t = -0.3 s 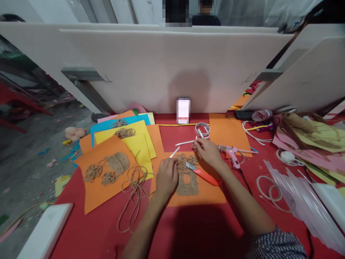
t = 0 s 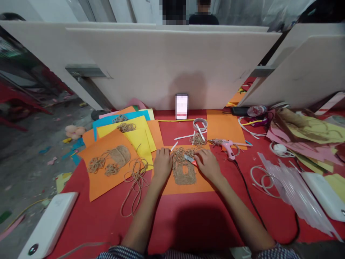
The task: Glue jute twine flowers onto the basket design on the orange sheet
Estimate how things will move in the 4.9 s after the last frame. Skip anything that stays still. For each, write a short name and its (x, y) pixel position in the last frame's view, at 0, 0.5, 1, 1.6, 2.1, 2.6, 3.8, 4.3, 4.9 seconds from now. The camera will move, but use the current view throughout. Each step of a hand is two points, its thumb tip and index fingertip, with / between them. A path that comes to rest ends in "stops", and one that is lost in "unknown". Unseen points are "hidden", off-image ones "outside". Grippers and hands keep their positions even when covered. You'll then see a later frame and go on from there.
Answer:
left hand: (172, 154)/(170, 153) (167, 154)/(168, 156) (174, 157)/(171, 160) (184, 163)/(181, 166) (187, 167)/(183, 177) (190, 174)/(189, 179) unknown
right hand: (196, 156)/(194, 156) (192, 165)/(195, 160) (196, 160)/(199, 158) (185, 162)/(184, 165) (187, 165)/(185, 164) (188, 168)/(186, 168) (195, 160)/(199, 158) (192, 165)/(196, 163) (191, 165)/(195, 162)

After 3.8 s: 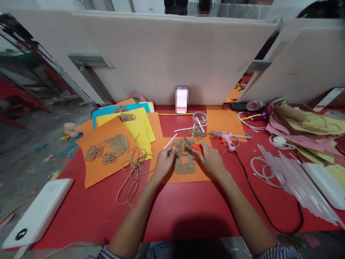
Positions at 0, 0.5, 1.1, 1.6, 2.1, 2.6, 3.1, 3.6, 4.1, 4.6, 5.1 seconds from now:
orange utility knife: (197, 147) (193, 152) stops
right hand: (194, 150)/(198, 149) (191, 153)/(195, 153) (190, 153)/(195, 152) (188, 151)/(194, 151) (189, 153)/(194, 152) (187, 153)/(192, 153) (189, 152)/(194, 152) stops

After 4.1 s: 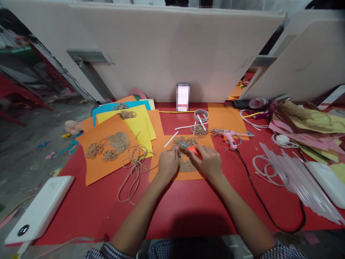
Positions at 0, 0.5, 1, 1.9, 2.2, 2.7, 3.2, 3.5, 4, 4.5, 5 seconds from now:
orange utility knife: (192, 150) (192, 150) (193, 149) (195, 150) (193, 149) (191, 150) (192, 151) (194, 149) (208, 143) (219, 154) (219, 154)
left hand: (178, 149)/(178, 154) (176, 148)/(177, 154) (182, 152)/(182, 156) (177, 147)/(177, 147) (180, 149)/(180, 151) (175, 147)/(176, 151) (177, 147)/(178, 151) (177, 147)/(177, 150) (192, 154)/(194, 158) (189, 150)/(188, 156) (157, 142)/(157, 142)
right hand: (191, 151)/(195, 150) (190, 152)/(195, 150) (190, 151)/(195, 149) (191, 151)/(196, 148) (190, 150)/(195, 149) (189, 152)/(194, 150) (189, 152)/(194, 150) (191, 151)/(196, 149) (204, 141)/(210, 142) (194, 148)/(192, 148) (233, 135)/(224, 138)

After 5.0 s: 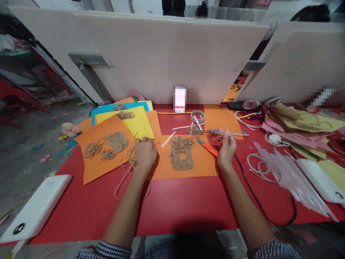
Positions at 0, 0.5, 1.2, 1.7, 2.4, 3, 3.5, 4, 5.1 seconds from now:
pink hot glue gun: (225, 135) (225, 135) (224, 133) (201, 140) (198, 143) stops
short jute twine piece: hidden (183, 156) (175, 167) stops
left hand: (154, 142)/(154, 142) (184, 147)/(182, 152) (179, 149)/(173, 157) stops
right hand: (226, 133)/(219, 137) (181, 152)/(185, 156) (221, 135)/(230, 134) (201, 148)/(206, 145) (199, 150)/(202, 145) (199, 151)/(202, 144) (198, 152)/(201, 145) (198, 153)/(202, 148) (202, 151)/(202, 146)

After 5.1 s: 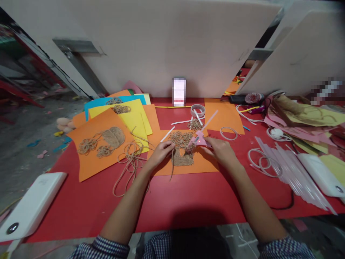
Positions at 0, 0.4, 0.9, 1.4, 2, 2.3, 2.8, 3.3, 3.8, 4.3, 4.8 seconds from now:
pink hot glue gun: (199, 140) (199, 139) (199, 139) (199, 138) (201, 138) (221, 131) (223, 133) stops
short jute twine piece: (173, 162) (173, 162) (173, 162) (173, 162) (173, 162) (173, 162) (173, 161) (181, 149) (183, 147) (181, 150) (181, 150)
left hand: (176, 144)/(171, 151) (177, 144)/(171, 151) (177, 144)/(171, 152) (178, 144)/(171, 151) (177, 144)/(172, 151) (177, 144)/(171, 152) (177, 143)/(171, 151) (182, 144)/(180, 148) stops
right hand: (202, 147)/(203, 141) (203, 146)/(203, 140) (204, 145)/(203, 139) (204, 144)/(203, 139) (204, 144)/(205, 138) (218, 135)/(224, 132) (220, 133)/(226, 132) (183, 152)/(184, 149) (186, 151)/(186, 151) (183, 154)/(183, 155) (181, 154)/(182, 156)

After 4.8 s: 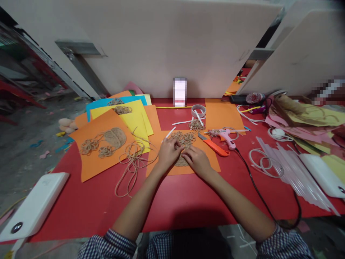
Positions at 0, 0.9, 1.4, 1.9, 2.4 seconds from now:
left hand: (184, 146)/(180, 147) (174, 154)/(182, 151) (174, 154)/(182, 151) (172, 155)/(181, 152) (172, 161)/(182, 158)

